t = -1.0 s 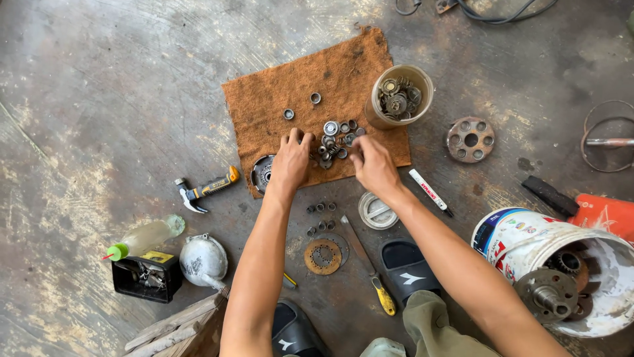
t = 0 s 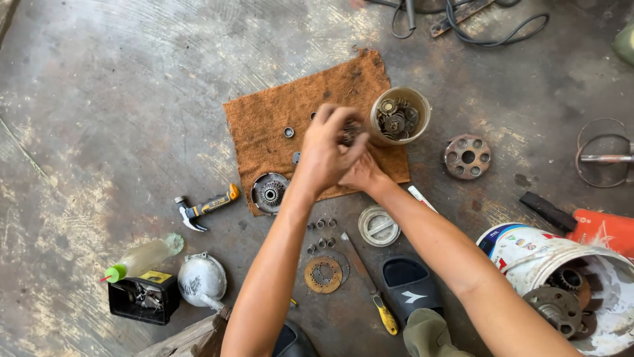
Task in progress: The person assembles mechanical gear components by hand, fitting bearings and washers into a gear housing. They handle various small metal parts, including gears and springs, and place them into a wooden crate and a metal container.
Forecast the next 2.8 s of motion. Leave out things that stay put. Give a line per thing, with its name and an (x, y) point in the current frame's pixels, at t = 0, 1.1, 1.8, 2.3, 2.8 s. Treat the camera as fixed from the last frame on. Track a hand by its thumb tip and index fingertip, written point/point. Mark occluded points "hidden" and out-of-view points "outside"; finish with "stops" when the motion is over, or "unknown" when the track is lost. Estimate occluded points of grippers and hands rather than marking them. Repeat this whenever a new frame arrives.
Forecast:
bunch of small metal washers and bushings: (349, 133) (351, 147) (392, 107) (403, 108) (403, 108)
left hand: (364, 137)/(361, 118) (298, 118)/(299, 111) (304, 167)/(302, 160) (326, 167)/(323, 158) (325, 170)/(326, 160)
right hand: (324, 172)/(340, 159) (341, 145)/(340, 140) (387, 97)/(400, 91) (374, 134)/(373, 134) (373, 153)/(368, 149)

